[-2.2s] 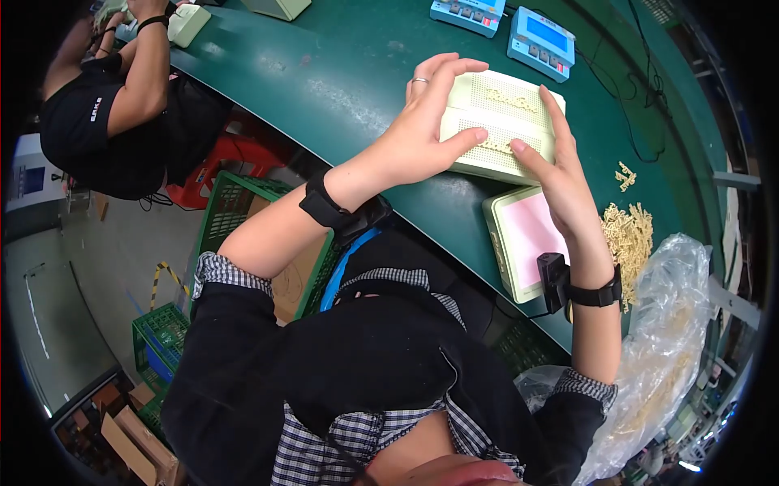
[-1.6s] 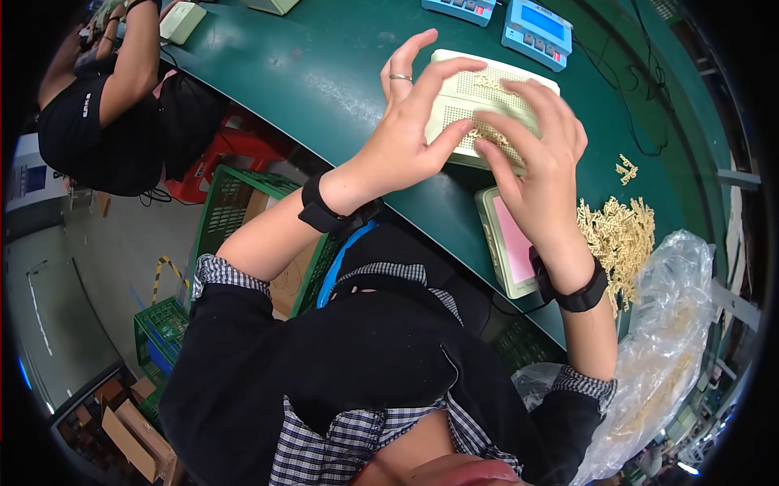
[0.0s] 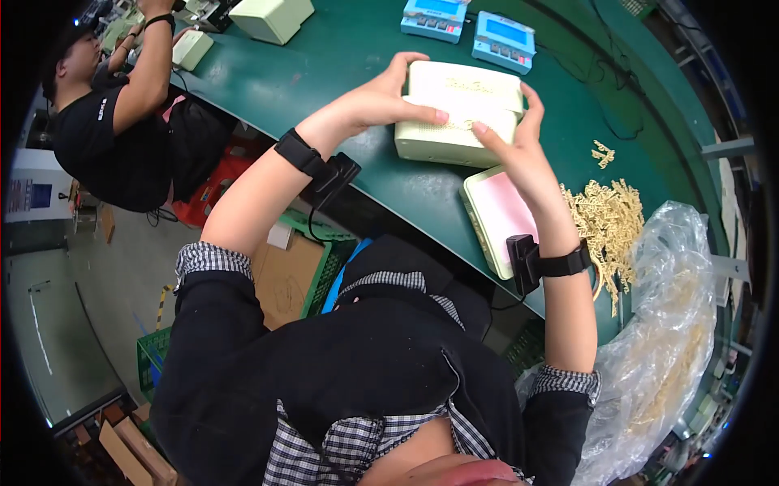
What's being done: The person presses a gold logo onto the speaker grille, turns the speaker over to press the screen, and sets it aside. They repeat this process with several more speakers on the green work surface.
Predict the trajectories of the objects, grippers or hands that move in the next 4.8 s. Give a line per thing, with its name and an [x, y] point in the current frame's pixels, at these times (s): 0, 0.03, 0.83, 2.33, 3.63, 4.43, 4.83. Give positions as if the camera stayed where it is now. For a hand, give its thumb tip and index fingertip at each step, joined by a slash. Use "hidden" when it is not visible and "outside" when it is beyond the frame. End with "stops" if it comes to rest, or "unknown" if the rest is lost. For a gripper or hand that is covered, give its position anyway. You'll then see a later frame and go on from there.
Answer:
pale green speaker: [453, 134] [453, 131] [552, 107] [541, 121] [539, 121] [552, 116] [552, 116]
pale green speaker: [465, 87] [466, 85] [383, 97] [429, 115] [432, 103] stops
pale green speaker: [502, 221] [502, 221] [502, 221] [502, 221] [502, 221] [461, 236] [542, 265]
left hand: [449, 103]/[429, 54] [448, 96]/[430, 50] [355, 126]/[363, 84] [408, 135]/[443, 76] [455, 205]/[536, 150] [437, 223]/[470, 257] [324, 2]/outside
right hand: [476, 125]/[524, 82] [476, 129]/[524, 81] [574, 138]/[583, 103] [544, 155]/[546, 83] [541, 163]/[548, 90] [494, 284]/[467, 203] [551, 309]/[544, 244]

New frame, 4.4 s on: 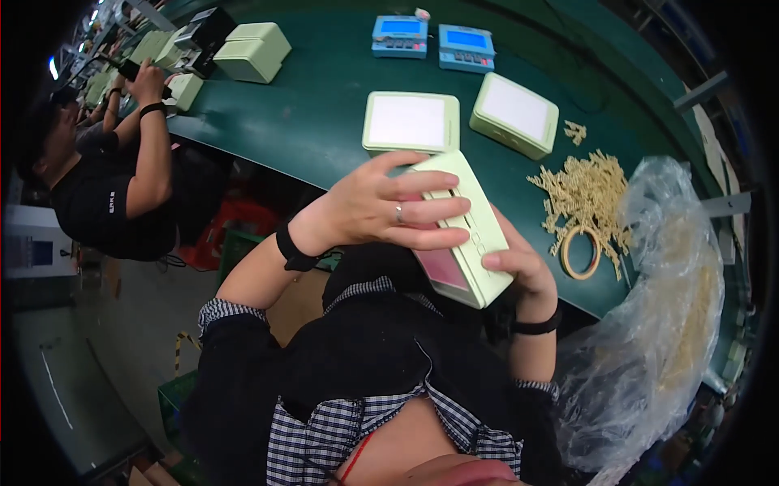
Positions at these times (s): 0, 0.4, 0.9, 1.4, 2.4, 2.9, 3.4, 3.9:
pale green speaker: [458, 231] [538, 247] [561, 256] [554, 248] [565, 311] [566, 336] [571, 316] [560, 311]
pale green speaker: [246, 61] [246, 61] [249, 76] [257, 81] [475, 194] [466, 194] stops
pale green speaker: [263, 39] [263, 39] [263, 53] [287, 83] [476, 151] [452, 158] stops
left hand: [435, 221]/[467, 240] [305, 43]/[259, 15] [270, 42]/[246, 30] [269, 94]/[258, 46] [444, 202]/[502, 140] [534, 185]/[546, 177] [542, 169]/[539, 166] [532, 169]/[536, 168]
right hand: [492, 261]/[458, 201] [551, 282]/[535, 228] [581, 300]/[566, 215] [577, 296]/[559, 228] [593, 353]/[579, 275] [594, 364]/[597, 308] [593, 351]/[589, 300] [577, 348]/[578, 306]

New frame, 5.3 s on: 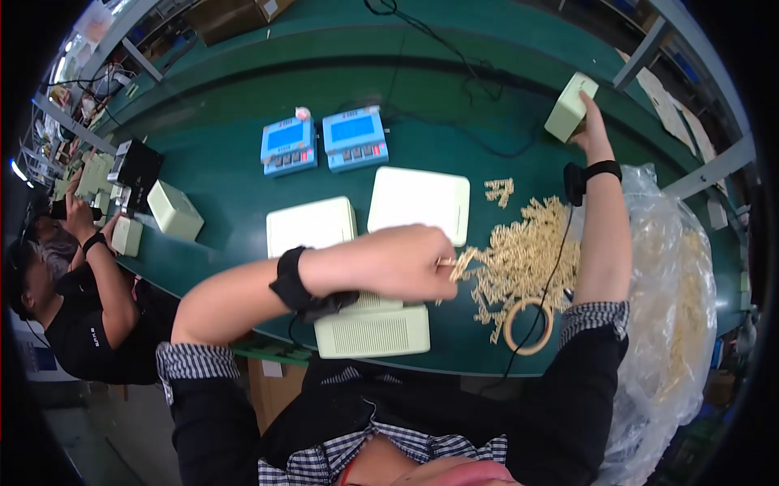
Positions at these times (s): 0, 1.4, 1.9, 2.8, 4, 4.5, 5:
pale green speaker: [571, 106] [595, 150] stops
pale green speaker: [365, 303] [365, 303] [365, 303] [349, 278] [367, 269] [352, 283] [352, 283]
gold script logo: [463, 262] [387, 341] [336, 294] [335, 287] [356, 276] stops
gold script logo: hidden [386, 357] [282, 321] [306, 245] [318, 234] [273, 277] [382, 345]
left hand: [446, 291]/[422, 289] [400, 354]/[397, 343] [308, 310]/[299, 303] [342, 279]/[326, 247] [352, 270]/[330, 240] [279, 293]/[293, 271] [373, 355]/[372, 340]
right hand: [581, 90]/[572, 96] [387, 353]/[387, 328] [356, 294]/[342, 276] [366, 289]/[352, 279] [363, 273]/[379, 262] [357, 282]/[366, 243] [388, 359]/[389, 341]

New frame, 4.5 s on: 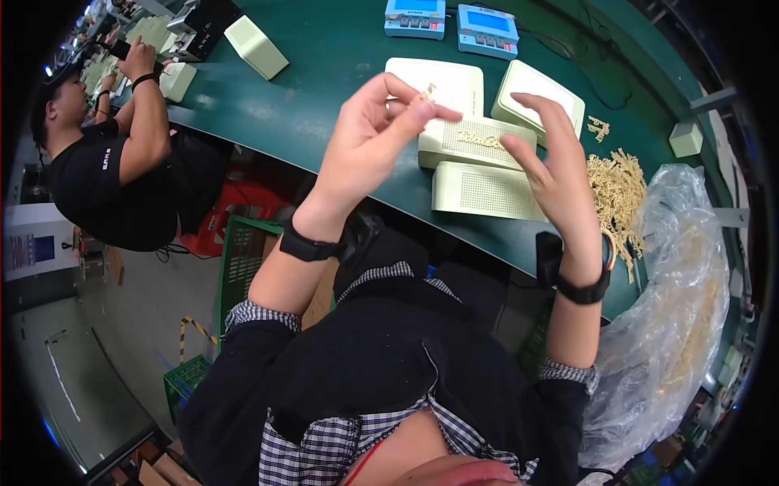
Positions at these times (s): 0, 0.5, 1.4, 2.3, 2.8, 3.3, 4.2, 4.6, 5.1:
pale green speaker: [489, 191] [489, 191] [486, 191] [494, 191] [490, 190] [479, 230] [469, 218] [492, 195] [491, 190]
pale green speaker: [477, 142] [477, 142] [477, 142] [477, 142] [477, 142] [479, 147] [368, 144] [373, 151] [399, 172]
gold script logo: [427, 94] [523, 199] [493, 195] [495, 197] [491, 196] [477, 267] hidden hidden hidden
left hand: [434, 110]/[449, 96] [504, 213]/[511, 193] [464, 188]/[467, 151] [496, 194]/[429, 113] [489, 184]/[425, 111] [444, 170]/[465, 112] [349, 179]/[365, 122] [351, 184]/[363, 127] [374, 198]/[391, 144]
right hand: [504, 131]/[515, 100] [528, 214]/[537, 192] [515, 207]/[517, 200] [507, 189]/[537, 163] [509, 185]/[535, 155] [481, 273]/[508, 233] [479, 261]/[470, 177] [494, 240]/[497, 157] [497, 239]/[502, 155]

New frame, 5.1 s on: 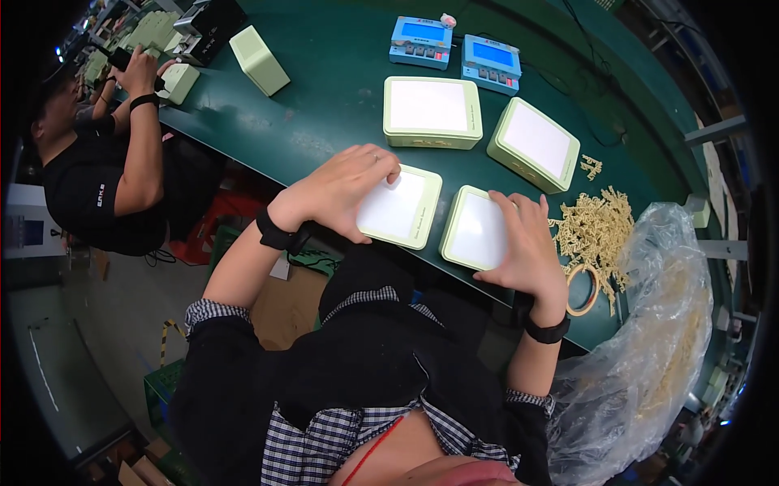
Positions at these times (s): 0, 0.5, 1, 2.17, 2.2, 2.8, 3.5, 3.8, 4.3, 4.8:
pale green speaker: [432, 112] [432, 112] [432, 112] [432, 112] [432, 112] [432, 112] [432, 112] [437, 111] [504, 223] [479, 263]
pale green speaker: [393, 205] [399, 207] [398, 204] [404, 201] [403, 197] [159, 349] [406, 202] [392, 196] stops
left hand: [367, 229]/[388, 179] [369, 232]/[389, 181] [370, 231]/[388, 183] [380, 231]/[368, 196] [382, 231]/[361, 188] [129, 354]/[83, 305] [388, 226]/[411, 166] [425, 128]/[433, 63] [457, 212]/[505, 247] [474, 263]/[509, 296]
right hand: [484, 274]/[495, 194] [486, 275]/[498, 194] [483, 275]/[496, 193] [467, 273]/[481, 194] [467, 273]/[481, 194] [466, 271]/[479, 195] [470, 270]/[484, 194] [470, 267]/[482, 193] [562, 258]/[511, 160] [530, 306]/[495, 204]

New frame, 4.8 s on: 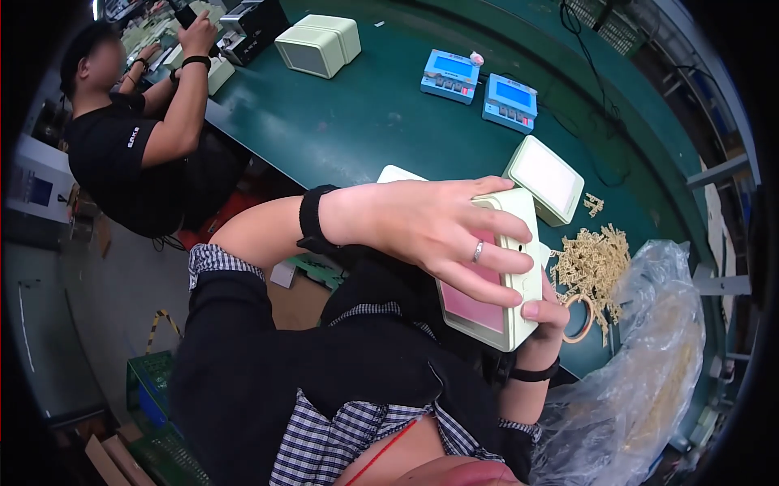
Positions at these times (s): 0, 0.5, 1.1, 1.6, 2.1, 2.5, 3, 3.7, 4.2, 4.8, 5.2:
pale green speaker: [489, 267] [483, 268] [536, 275] [544, 297] [554, 304] [566, 336] [567, 335] [561, 371] [571, 368] [572, 334] [585, 333]
pale green speaker: [333, 35] [333, 35] [324, 42] [329, 50] [338, 80] [345, 89] [468, 131] [455, 117] stops
pale green speaker: [309, 52] [309, 52] [295, 50] [308, 57] [310, 89] [318, 95] [446, 154] stops
gold script logo: hidden hidden hidden hidden hidden hidden hidden [577, 188] [604, 147] [432, 92] [444, 113]
left hand: [483, 272]/[514, 299] [468, 272]/[509, 291] [338, 30]/[305, 18] [334, 42]/[316, 24] [328, 77]/[327, 43] [335, 88]/[330, 45] [416, 150]/[478, 116] [577, 183]/[578, 174] [598, 165]/[611, 160] [444, 102]/[438, 97] [427, 113]/[435, 106]
right hand: [530, 313]/[504, 226] [524, 300]/[497, 233] [561, 309]/[533, 265] [556, 324]/[536, 287] [565, 357]/[549, 290] [570, 385]/[567, 313] [565, 390]/[569, 314] [567, 395]/[565, 336] [579, 381]/[584, 338] [585, 352]/[586, 307] [594, 351]/[593, 306]

